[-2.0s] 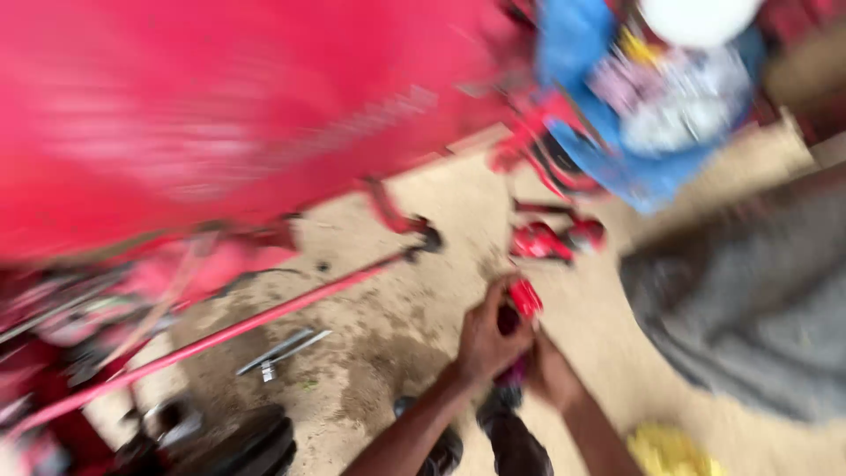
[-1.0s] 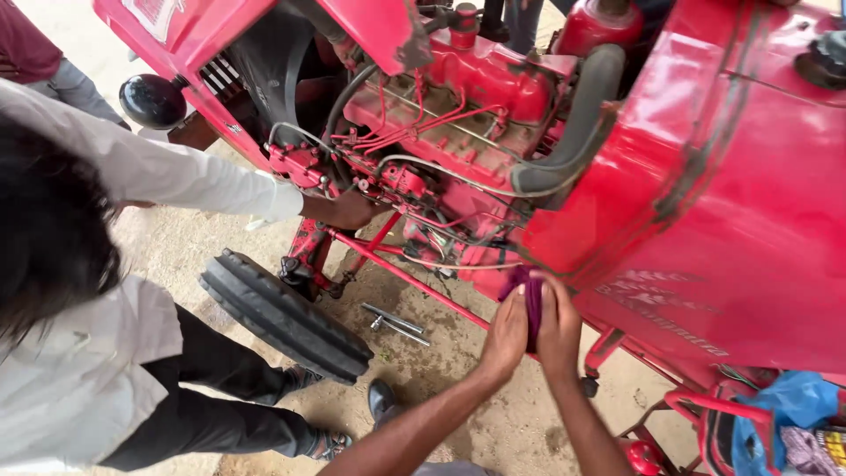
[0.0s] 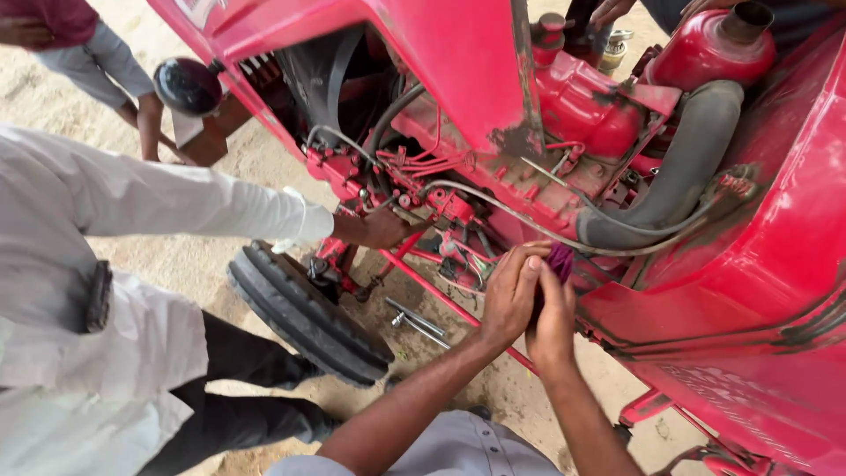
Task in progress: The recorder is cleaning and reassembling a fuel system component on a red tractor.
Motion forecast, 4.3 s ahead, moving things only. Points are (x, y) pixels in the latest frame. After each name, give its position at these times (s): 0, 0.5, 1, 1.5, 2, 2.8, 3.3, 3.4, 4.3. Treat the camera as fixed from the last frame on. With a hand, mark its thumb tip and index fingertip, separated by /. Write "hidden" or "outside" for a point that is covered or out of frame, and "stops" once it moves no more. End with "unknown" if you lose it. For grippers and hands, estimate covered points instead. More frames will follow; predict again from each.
small red metal filter bowl: hidden (539, 279) (538, 296) hidden hidden hidden (493, 260) (480, 253) hidden
purple cleaning rag: (558, 264) (564, 267) (546, 270) (487, 261) (446, 254) (480, 273) (516, 223) (537, 217) (529, 239)
left hand: (532, 256)/(545, 254) (531, 239)/(558, 245) (525, 256)/(549, 251) (522, 249)/(535, 235) (448, 235)/(446, 223) (469, 273)/(478, 251) (497, 230)/(506, 228) (491, 223)/(507, 217) (530, 192)/(549, 200)
right hand: (549, 269)/(542, 255) (549, 269)/(547, 254) (556, 262)/(537, 263) (549, 236)/(542, 238) (463, 256)/(463, 244) (482, 285)/(480, 266) (528, 225)/(520, 225) (557, 210)/(548, 201) (527, 248)/(531, 214)

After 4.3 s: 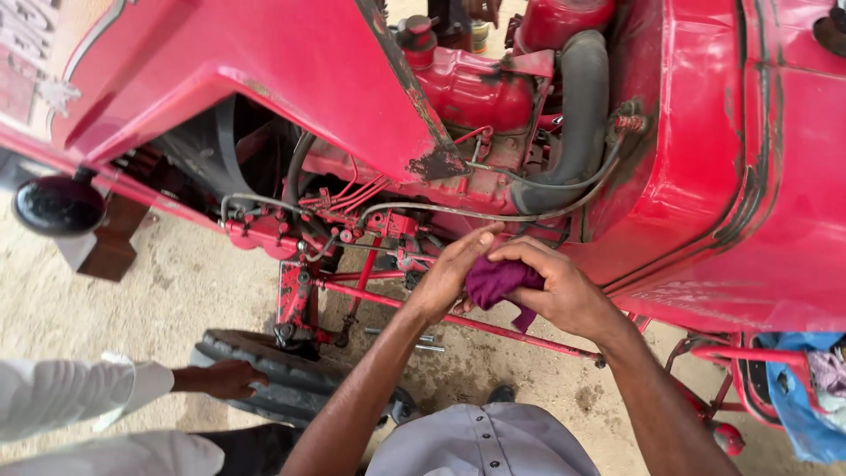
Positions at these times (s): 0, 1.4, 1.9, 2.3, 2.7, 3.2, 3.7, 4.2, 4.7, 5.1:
white mesh fuel strainer: hidden (474, 252) (462, 248) (454, 254) (472, 255) (468, 262) (474, 254) (447, 235) (479, 255) (487, 274)
purple cleaning rag: (501, 283) (500, 233) (502, 226) (473, 254) (486, 248) (477, 248) (492, 236) (471, 260) (504, 252) (469, 295)
left hand: (485, 236)/(505, 229) (477, 253)/(476, 245) (456, 252)/(454, 241) (456, 255)/(457, 248) (466, 258)/(472, 249) (456, 258)/(463, 265) (457, 252)/(466, 256) (429, 240)/(436, 238) (464, 252)/(472, 252) (474, 256)/(490, 260)
right hand: (502, 293)/(494, 257) (497, 220)/(493, 215) (500, 208)/(504, 206) (467, 247)/(463, 239) (478, 240)/(473, 236) (472, 243)/(471, 231) (484, 227)/(481, 222) (468, 279)/(469, 261) (520, 238)/(502, 232) (511, 278)/(489, 240)

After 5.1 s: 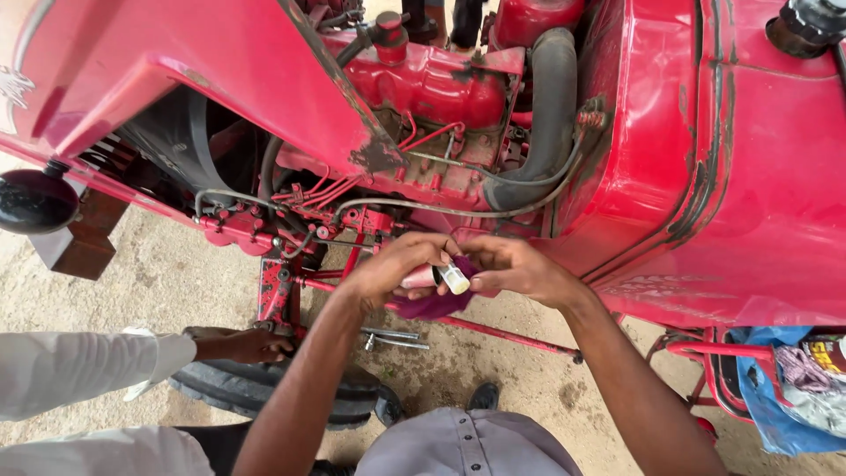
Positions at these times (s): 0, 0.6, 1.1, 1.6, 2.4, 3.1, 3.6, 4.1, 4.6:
small red metal filter bowl: (420, 276) (430, 284) (439, 305) (427, 300) (425, 305) (449, 326) (450, 320) (464, 325) (462, 322)
white mesh fuel strainer: (453, 278) (451, 246) (449, 263) (444, 260) (444, 274) (473, 288) (459, 283) stops
purple cleaning rag: (436, 297) (469, 294) (464, 293) (463, 265) (470, 263) (494, 296) (463, 296) (469, 278) (474, 289)
left hand: (440, 258)/(458, 263) (432, 250)/(447, 246) (440, 268)/(460, 238) (431, 271)/(459, 241) (429, 277)/(451, 249) (450, 281)/(473, 303) (445, 270)/(462, 307) (447, 266)/(480, 311) (444, 260)/(476, 321)
right hand: (477, 282)/(459, 243) (477, 269)/(468, 250) (473, 279)/(466, 269) (469, 299)/(460, 293) (477, 277)/(470, 267) (487, 297)/(470, 284) (472, 293)/(465, 269) (462, 293)/(458, 277) (471, 276)/(463, 275)

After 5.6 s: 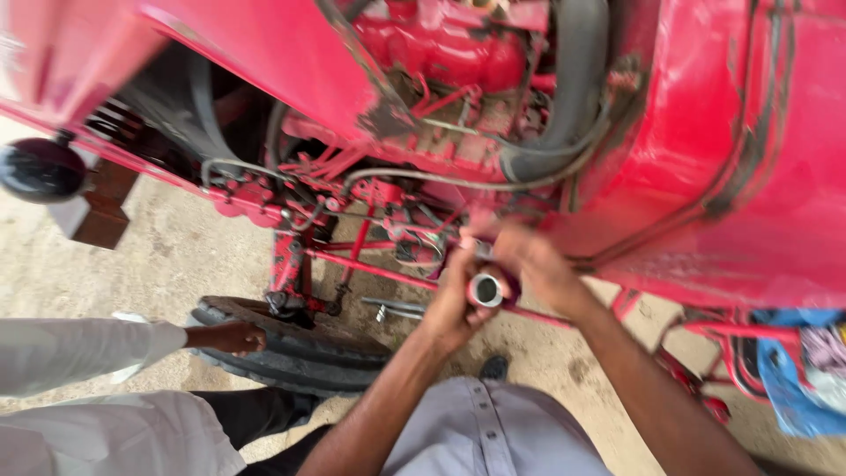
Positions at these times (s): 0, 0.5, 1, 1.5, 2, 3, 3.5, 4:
purple cleaning rag: (504, 278) (511, 263) (521, 239) (490, 310) (474, 250) (483, 254) (483, 242) (488, 238)
left hand: (464, 238)/(498, 291) (466, 227)/(505, 271) (459, 229)/(509, 257) (468, 238)/(501, 289) (460, 229)/(496, 257) (472, 240)/(502, 264) (482, 244)/(499, 291) (491, 243)/(508, 293)
right hand: (515, 226)/(486, 223) (539, 213)/(508, 204) (538, 196)/(521, 196) (487, 235)/(476, 236) (486, 250)/(468, 222) (490, 243)/(479, 236) (503, 230)/(490, 229) (512, 248)/(499, 236)

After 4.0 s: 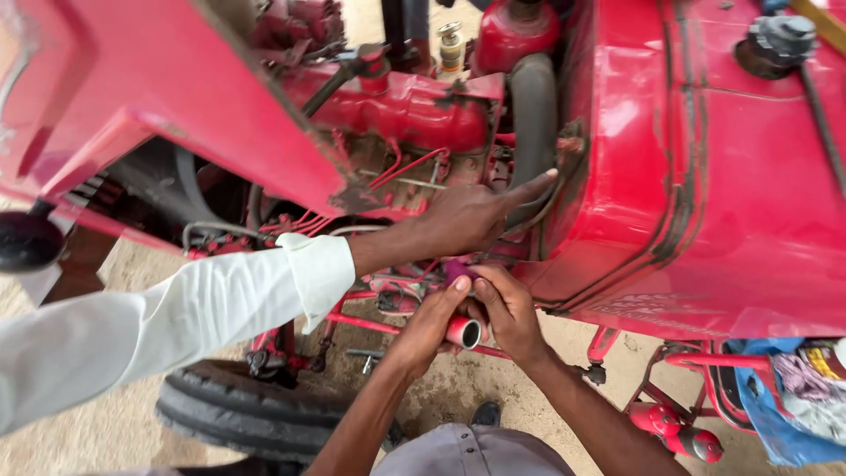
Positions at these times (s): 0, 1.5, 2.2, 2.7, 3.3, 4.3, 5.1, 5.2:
small red metal filter bowl: (463, 332) (476, 315) (515, 245) (548, 246) (554, 226) (561, 241) (502, 206) (498, 208)
white mesh fuel strainer: hidden (478, 246) (533, 205) (570, 215) (583, 198) (575, 200) (498, 146) (487, 141)
purple cleaning rag: (459, 272) (748, 110) (695, 163) (703, 178) (698, 183) (692, 181) (672, 104) (649, 115)
left hand: (461, 277)/(479, 325) (469, 260)/(497, 242) (561, 231)/(535, 184) (594, 246)/(573, 193) (590, 215)/(589, 195) (581, 208)/(582, 200) (491, 155)/(512, 142) (483, 152)/(497, 141)
right hand: (481, 282)/(470, 270) (813, 5)/(791, 43) (662, 131)/(656, 125) (663, 139)/(667, 127) (654, 146)/(658, 133) (642, 145)/(653, 136) (681, 67)/(670, 35) (673, 58)/(658, 37)

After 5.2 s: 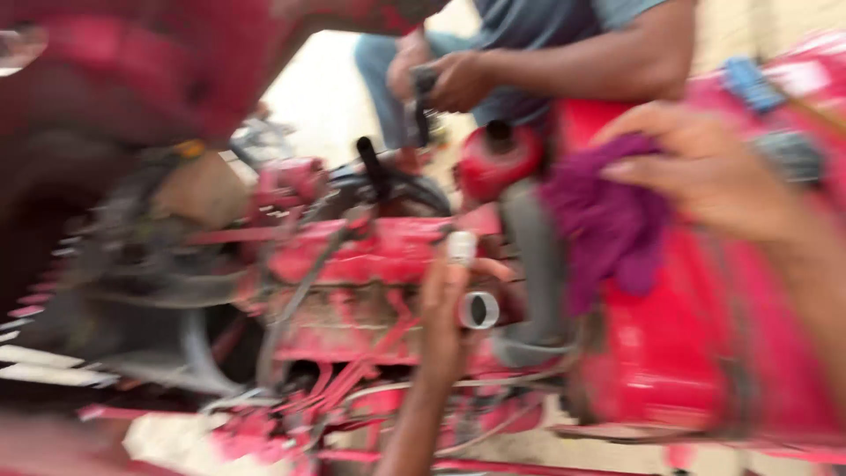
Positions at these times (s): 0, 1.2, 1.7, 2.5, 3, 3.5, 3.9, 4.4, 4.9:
small red metal filter bowl: (477, 311) (495, 421) (461, 434) (467, 419) (441, 392) (463, 425) (456, 400) (477, 426) (470, 451)
white mesh fuel strainer: (460, 249) (488, 368) (471, 373) (474, 369) (429, 343) (467, 368) (450, 352) (480, 366) (468, 386)
purple cleaning rag: (605, 218) (596, 462) outside (461, 457) (490, 457) (470, 441) outside (518, 383) (474, 471)
left hand: (455, 264)/(472, 243) (500, 386)/(488, 353) (485, 400)/(474, 356) (494, 405)/(470, 342) (438, 356)/(431, 338) (476, 387)/(473, 359) (456, 362)/(447, 355) (486, 382)/(488, 357) (482, 417)/(470, 368)
right hand: (616, 170)/(601, 150) (623, 448)/(592, 404) (470, 474)/(453, 451) (478, 461)/(462, 429) (511, 448)/(499, 427) (470, 463)/(473, 434) (528, 473)/(497, 438) (492, 448)/(494, 418) (501, 458)/(486, 453)

